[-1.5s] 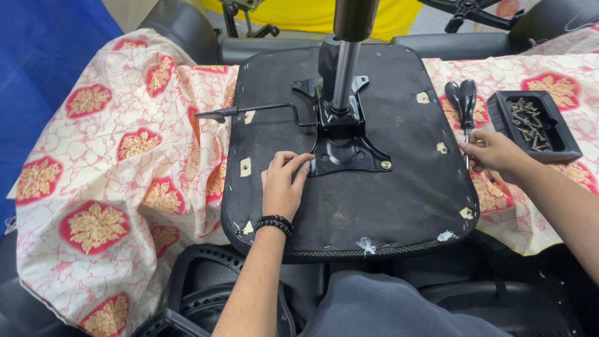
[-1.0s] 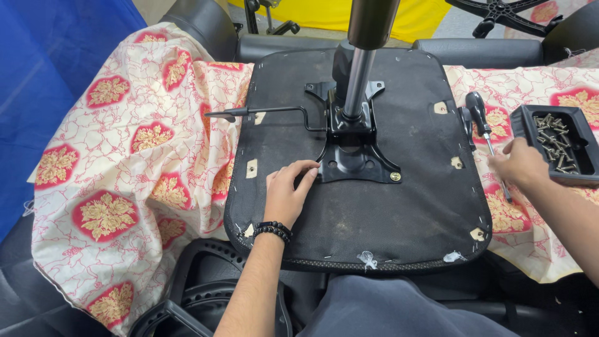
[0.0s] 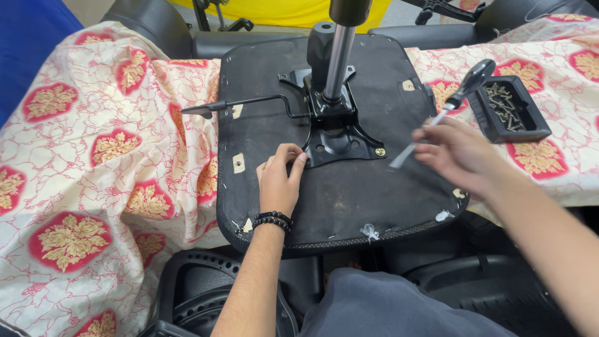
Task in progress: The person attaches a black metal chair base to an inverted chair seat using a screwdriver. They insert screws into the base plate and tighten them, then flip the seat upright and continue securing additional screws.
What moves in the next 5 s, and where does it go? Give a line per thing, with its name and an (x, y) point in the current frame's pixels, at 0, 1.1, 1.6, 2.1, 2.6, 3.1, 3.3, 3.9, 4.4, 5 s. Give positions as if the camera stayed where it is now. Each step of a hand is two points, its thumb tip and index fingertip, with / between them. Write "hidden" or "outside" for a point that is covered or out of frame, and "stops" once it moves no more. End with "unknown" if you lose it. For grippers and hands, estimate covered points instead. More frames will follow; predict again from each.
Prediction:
black-handled flathead screwdriver: (449, 106) (354, 78) (351, 78) (335, 77) (324, 80) (323, 86) (330, 85) (329, 73) (341, 59) (332, 60)
right hand: (432, 129)/(430, 127) (323, 114)/(327, 109) (322, 114)/(323, 108) (312, 116)/(313, 111) (304, 121)/(306, 113) (303, 123)/(308, 121) (307, 117)/(305, 116) (316, 103)/(304, 87) (332, 72)/(334, 46) (326, 72)/(329, 35)

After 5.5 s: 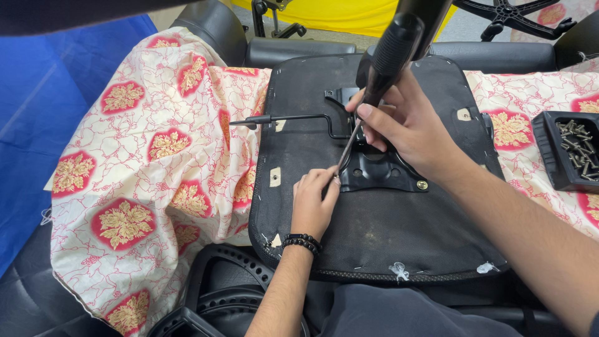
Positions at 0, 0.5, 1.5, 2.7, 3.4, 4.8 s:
black-handled flathead screwdriver: (373, 95) (376, 99) (373, 98) (379, 104) (496, 93) (439, 135)
right hand: (364, 112)/(369, 71) (366, 109)/(354, 74) (362, 114)/(354, 110) (356, 118)/(366, 104) (484, 79)/(487, 85) (379, 116)/(378, 96)

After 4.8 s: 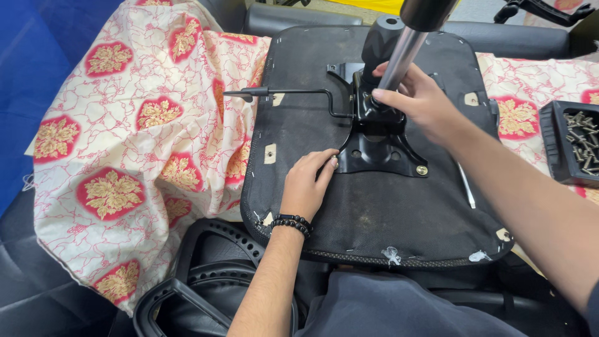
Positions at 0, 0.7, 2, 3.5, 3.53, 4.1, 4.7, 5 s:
left hand: (334, 160)/(335, 152) (330, 156)/(331, 150) (330, 166)/(323, 135) (319, 158)/(319, 141) (320, 158)/(319, 142) (330, 158)/(324, 153) (333, 172)/(328, 151) (333, 169)/(327, 147)
right hand: (382, 99)/(383, 77) (373, 88)/(376, 82) (332, 159)/(338, 152) (347, 152)/(347, 146) (347, 152)/(347, 146) (340, 155)/(346, 146) (335, 157)/(336, 150) (333, 163)/(330, 154)

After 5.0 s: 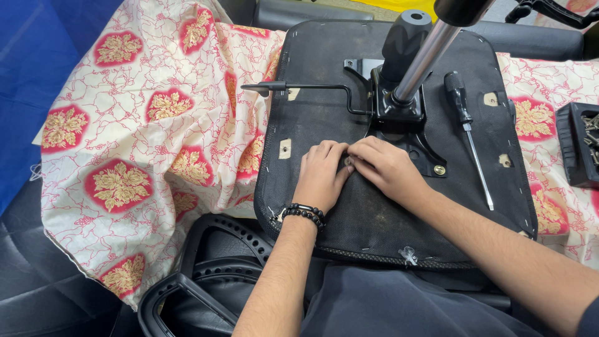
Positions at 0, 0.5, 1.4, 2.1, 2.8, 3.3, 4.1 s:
left hand: (352, 168)/(347, 146) (348, 172)/(349, 148) (347, 178)/(343, 156) (349, 176)/(339, 154) (349, 176)/(338, 154) (350, 175)/(340, 151) (354, 165)/(350, 164)
right hand: (354, 162)/(351, 152) (354, 166)/(353, 158) (344, 163)/(353, 157) (344, 168)/(351, 158) (348, 169)/(353, 161) (363, 169)/(363, 155) (467, 126)/(465, 125)

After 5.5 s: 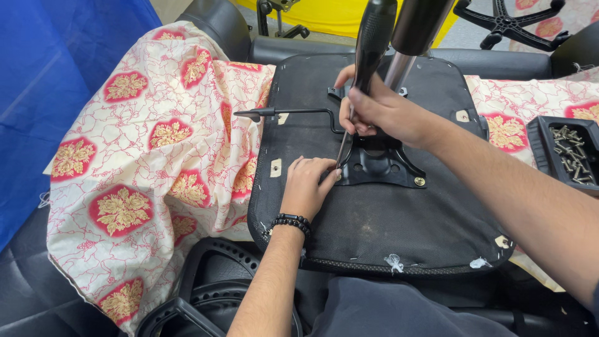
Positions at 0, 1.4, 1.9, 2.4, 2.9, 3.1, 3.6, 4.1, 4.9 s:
black-handled flathead screwdriver: (359, 92) (342, 88) (345, 90) (341, 93) (348, 95) (338, 97) (343, 92) (341, 90) (347, 94)
left hand: (339, 172)/(334, 166) (342, 152)/(340, 147) (342, 152)/(337, 154) (343, 153)/(337, 156) (343, 153)/(338, 155) (344, 154)/(341, 154) (344, 152)/(345, 152) (345, 152)/(347, 154) (345, 154)/(351, 156)
right hand: (351, 94)/(340, 91) (332, 107)/(331, 91) (329, 109)/(332, 86) (328, 116)/(331, 85) (329, 111)/(338, 86) (336, 108)/(324, 94) (340, 106)/(321, 90) (342, 102)/(326, 89) (331, 110)/(336, 93)

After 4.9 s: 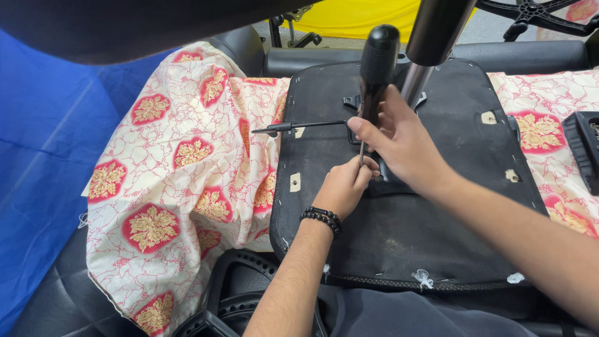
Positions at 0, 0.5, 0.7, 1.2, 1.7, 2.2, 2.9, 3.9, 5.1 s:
black-handled flathead screwdriver: (369, 112) (367, 117) (371, 115) (372, 106) (369, 104) (364, 113) (366, 107) (480, 93) (520, 150)
left hand: (368, 166)/(374, 167) (368, 167)/(378, 167) (368, 168)/(378, 171) (367, 165)/(381, 168) (360, 173)/(356, 166) (355, 168)/(348, 165) (366, 170)/(360, 169) (365, 187)/(358, 182) (360, 182)/(353, 184)
right hand: (352, 127)/(356, 107) (353, 132)/(356, 105) (365, 123)/(353, 109) (357, 118)/(357, 92) (364, 114)/(359, 99) (351, 131)/(351, 100) (346, 121)/(355, 79) (470, 103)/(470, 88) (508, 152)/(510, 146)

